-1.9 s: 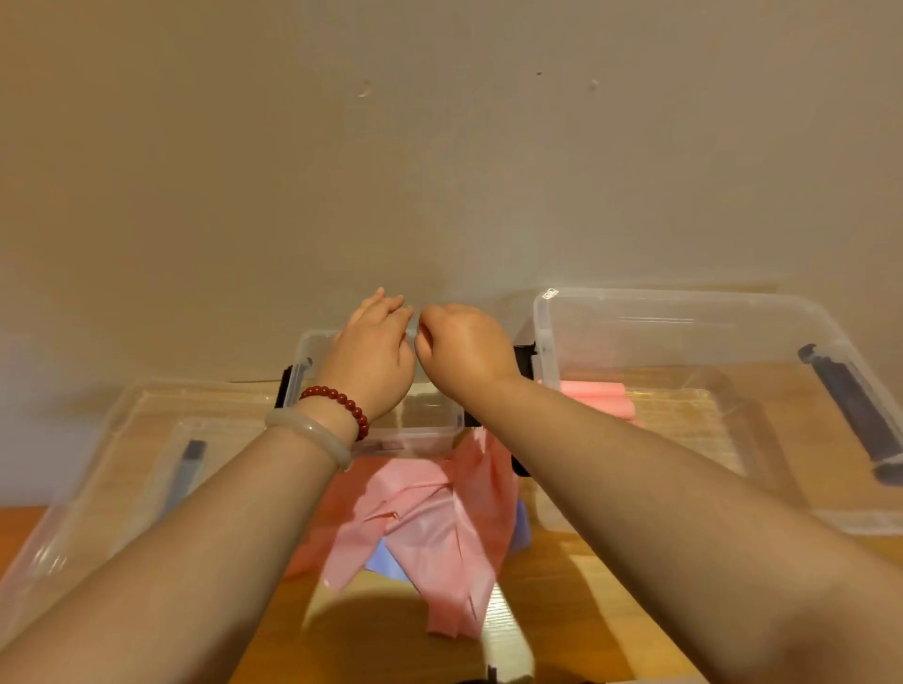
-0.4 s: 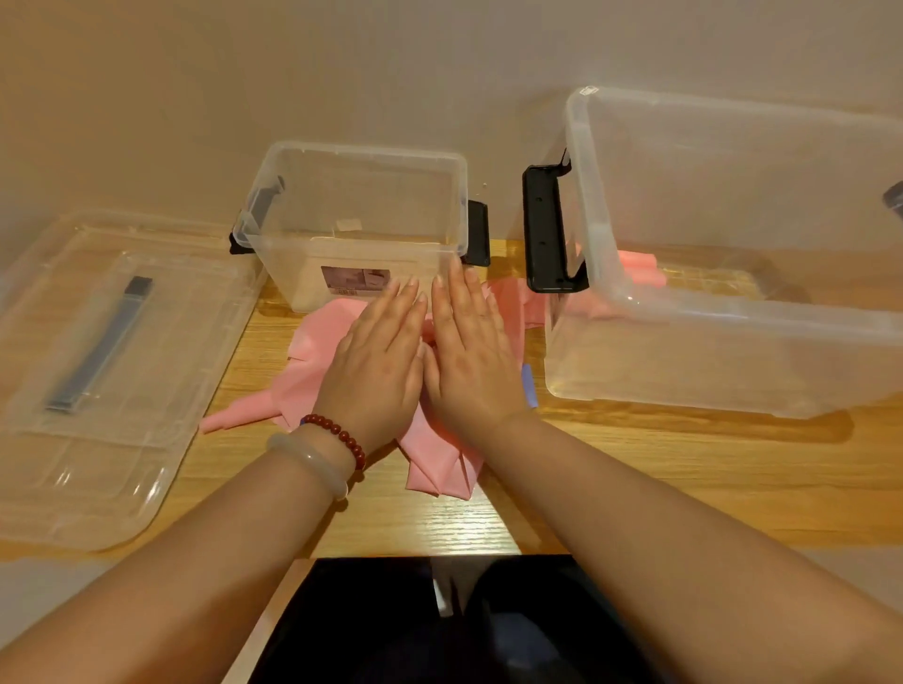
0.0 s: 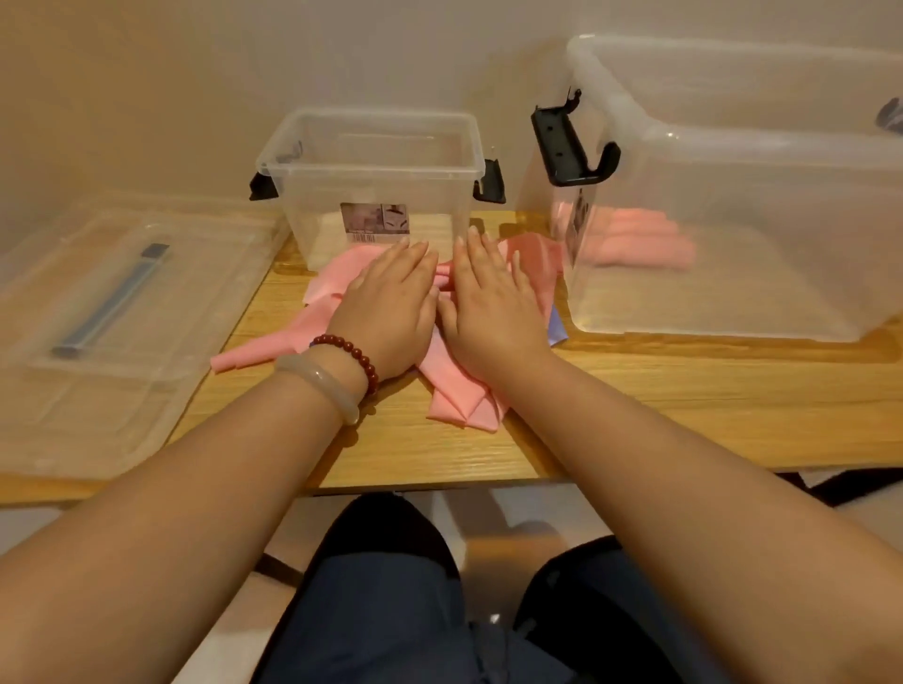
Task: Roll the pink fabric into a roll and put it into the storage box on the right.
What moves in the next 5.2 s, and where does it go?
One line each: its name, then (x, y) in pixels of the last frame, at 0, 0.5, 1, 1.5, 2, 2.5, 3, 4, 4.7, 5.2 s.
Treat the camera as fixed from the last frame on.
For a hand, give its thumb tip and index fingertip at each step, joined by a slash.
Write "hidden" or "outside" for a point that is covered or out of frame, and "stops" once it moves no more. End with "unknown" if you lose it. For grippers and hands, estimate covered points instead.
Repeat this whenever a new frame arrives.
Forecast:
pink fabric strip: (430, 331) (425, 329) (410, 339) (412, 339) (402, 329) (401, 332) (414, 337) (419, 340) (407, 333) (404, 337)
left hand: (435, 280)/(434, 237) (407, 292)/(404, 252) (406, 285)/(409, 258) (420, 273)/(418, 216) (399, 248)/(411, 235) (392, 252)/(411, 248) (416, 355)/(422, 289) (414, 325)/(426, 289) (405, 342)/(405, 350) (447, 263)/(446, 223)
right hand: (443, 285)/(462, 232) (451, 299)/(442, 268) (453, 287)/(449, 269) (470, 257)/(448, 230) (415, 269)/(450, 216) (459, 252)/(434, 224) (470, 314)/(470, 310) (493, 284)/(492, 293) (489, 296)/(496, 289) (489, 250)/(477, 233)

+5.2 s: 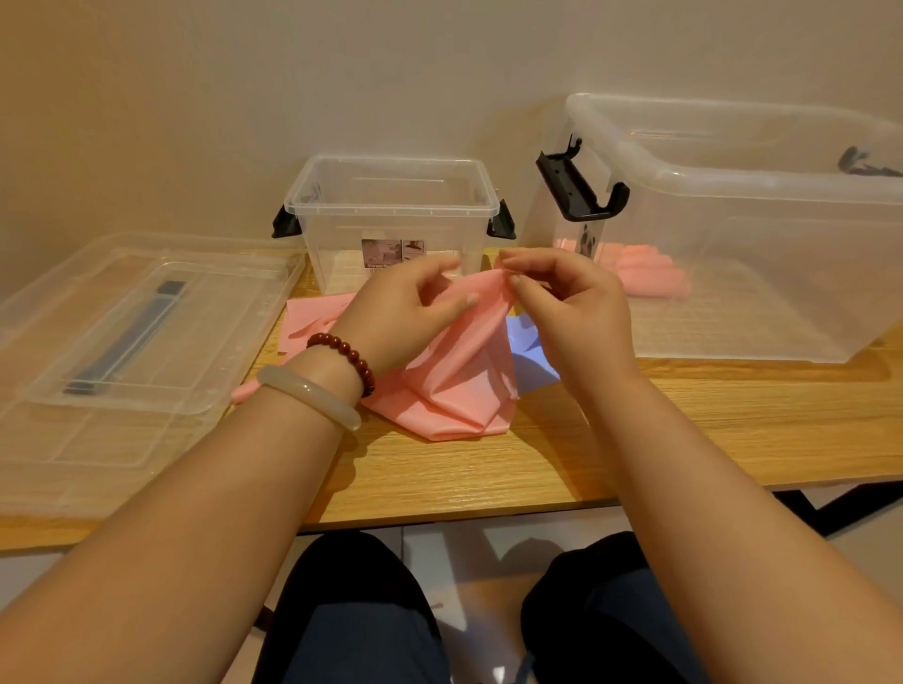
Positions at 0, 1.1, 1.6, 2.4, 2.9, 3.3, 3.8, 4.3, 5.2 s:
pink fabric strip: (444, 360) (417, 286) (393, 305) (406, 300) (397, 289) (403, 292) (389, 318) (404, 319) (418, 338)
left hand: (475, 292)/(469, 255) (362, 163)/(382, 124) (370, 171)/(378, 157) (394, 241)/(360, 186) (343, 219)/(324, 179) (329, 210)/(336, 202) (350, 211)/(369, 222) (371, 217)/(371, 198) (377, 258)/(392, 258)
right hand: (514, 279)/(505, 264) (464, 182)/(454, 142) (446, 193)/(442, 178) (471, 213)/(481, 185) (487, 194)/(497, 179) (486, 284)/(475, 303) (429, 291)/(453, 287) (464, 278)/(451, 268) (468, 225)/(476, 248)

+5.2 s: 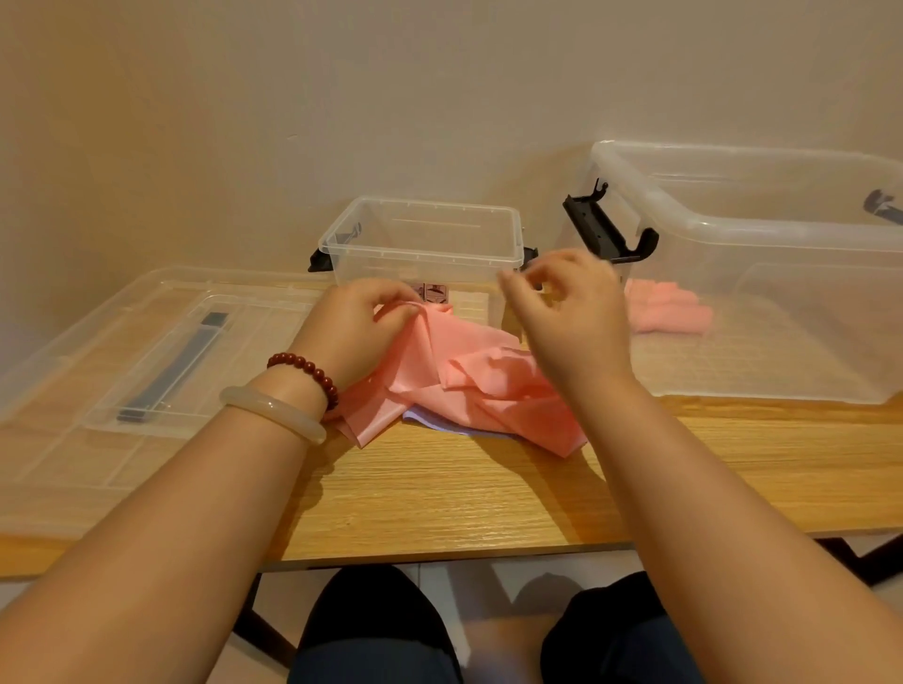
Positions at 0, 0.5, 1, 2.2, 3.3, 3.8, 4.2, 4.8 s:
pink fabric strip: (451, 374) (446, 389) (448, 396) (477, 371) (474, 357) (485, 385) (467, 391) (500, 358)
small clear plastic box: (422, 260) (422, 260) (422, 260) (422, 260) (425, 242) (445, 255) stops
left hand: (415, 297)/(428, 297) (390, 362)/(407, 364) (411, 330)/(416, 325) (420, 347)/(438, 338) (421, 266)/(436, 224) (455, 366)/(463, 351) (419, 298)/(438, 300) (422, 273)/(434, 249)
right hand: (505, 269)/(510, 289) (514, 322)/(494, 328) (482, 314)/(484, 268) (543, 239)/(543, 293) (495, 220)/(486, 209) (565, 269)/(542, 259) (500, 307)/(512, 313) (551, 233)/(540, 195)

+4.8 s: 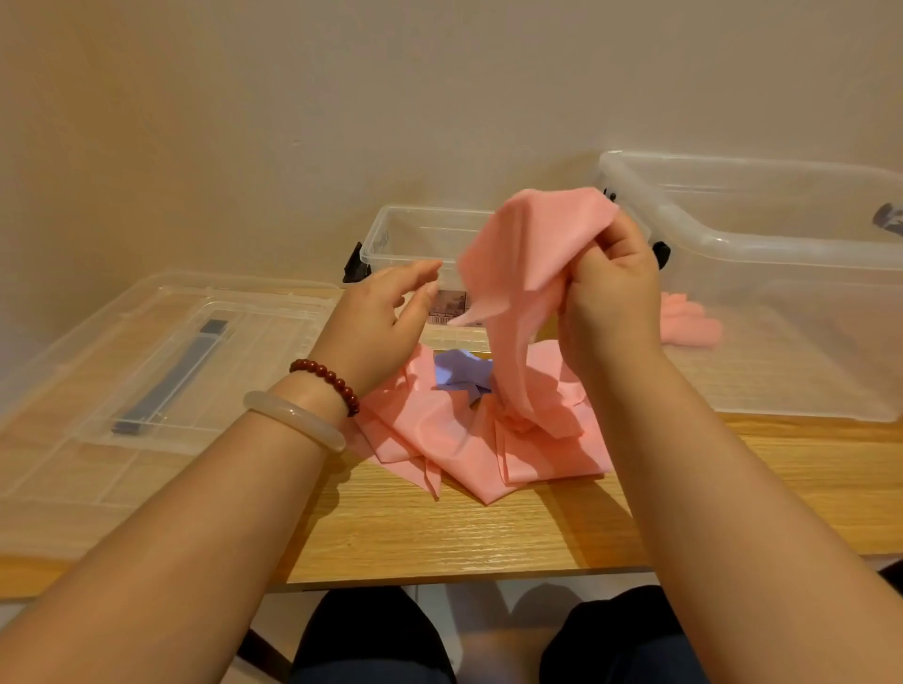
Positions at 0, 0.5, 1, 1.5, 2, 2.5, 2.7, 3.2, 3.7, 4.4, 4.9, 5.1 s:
pink fabric strip: (508, 374) (487, 363) (480, 387) (490, 385) (482, 369) (479, 380) (479, 378) (485, 381) (477, 351) (469, 371) (463, 346) (461, 368)
left hand: (429, 284)/(441, 260) (414, 278)/(429, 262) (477, 301)/(449, 269) (461, 230)/(469, 222) (444, 217)/(421, 194) (466, 313)/(432, 277) (450, 317)/(435, 262) (459, 298)/(463, 257) (431, 212)/(414, 166) (447, 327)/(424, 305) (427, 204)/(399, 224) (422, 212)/(397, 251)
right hand: (562, 247)/(552, 208) (496, 165)/(512, 128) (508, 274)/(511, 256) (505, 274)/(512, 253) (534, 227)/(539, 195) (501, 302)/(514, 268) (511, 306)/(532, 290) (504, 307)/(530, 292) (531, 215)/(532, 178) (512, 307)/(509, 314) (522, 216)/(531, 183) (528, 237)/(519, 215)

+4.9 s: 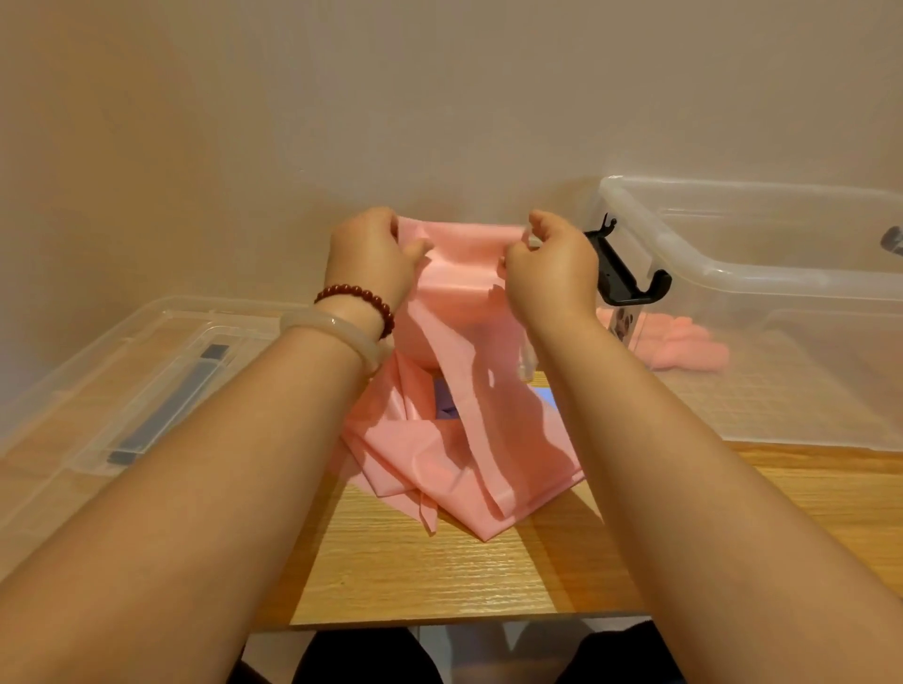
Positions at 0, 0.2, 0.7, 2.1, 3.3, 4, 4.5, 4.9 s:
pink fabric strip: (463, 374) (460, 396) (460, 399) (469, 400) (440, 392) (437, 376) (428, 383) (439, 375)
left hand: (426, 232)/(398, 252) (421, 240)/(396, 278) (405, 317)/(405, 346) (426, 351)/(431, 366) (396, 260)/(408, 254) (401, 301)/(397, 313) (405, 247)/(386, 263) (426, 340)/(394, 333)
right hand: (521, 245)/(530, 211) (528, 265)/(519, 243) (506, 329)/(502, 340) (511, 355)/(541, 343) (509, 266)/(531, 261) (519, 303)/(515, 313) (530, 274)/(529, 261) (485, 343)/(486, 354)

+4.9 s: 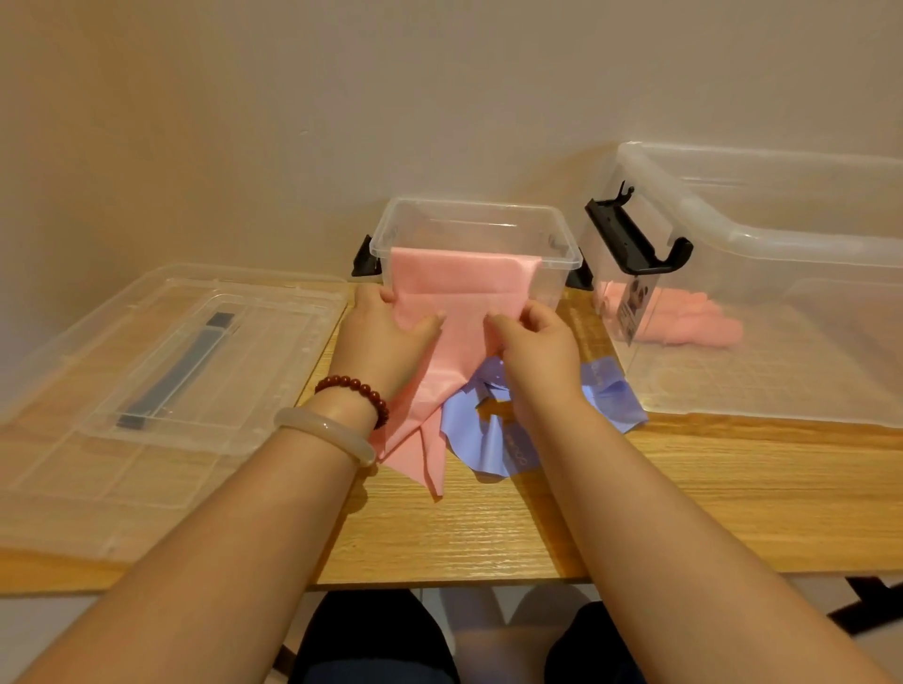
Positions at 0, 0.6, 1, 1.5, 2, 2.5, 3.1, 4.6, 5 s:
pink fabric strip: (449, 346) (457, 312) (457, 339) (458, 345) (458, 341) (469, 347) (465, 307) (480, 322) (478, 321)
left hand: (436, 309)/(403, 302) (414, 193)/(416, 170) (435, 267)/(414, 269) (397, 248)/(400, 279) (421, 219)/(408, 247) (450, 326)/(423, 294) (443, 198)/(418, 184) (423, 211)/(422, 215) (431, 270)/(421, 273)
right hand: (496, 313)/(497, 324) (547, 222)/(543, 181) (528, 263)/(553, 260) (556, 267)/(544, 264) (538, 241)/(524, 239) (533, 327)/(542, 310) (534, 193)/(541, 227) (548, 230)/(535, 209) (540, 267)/(551, 259)

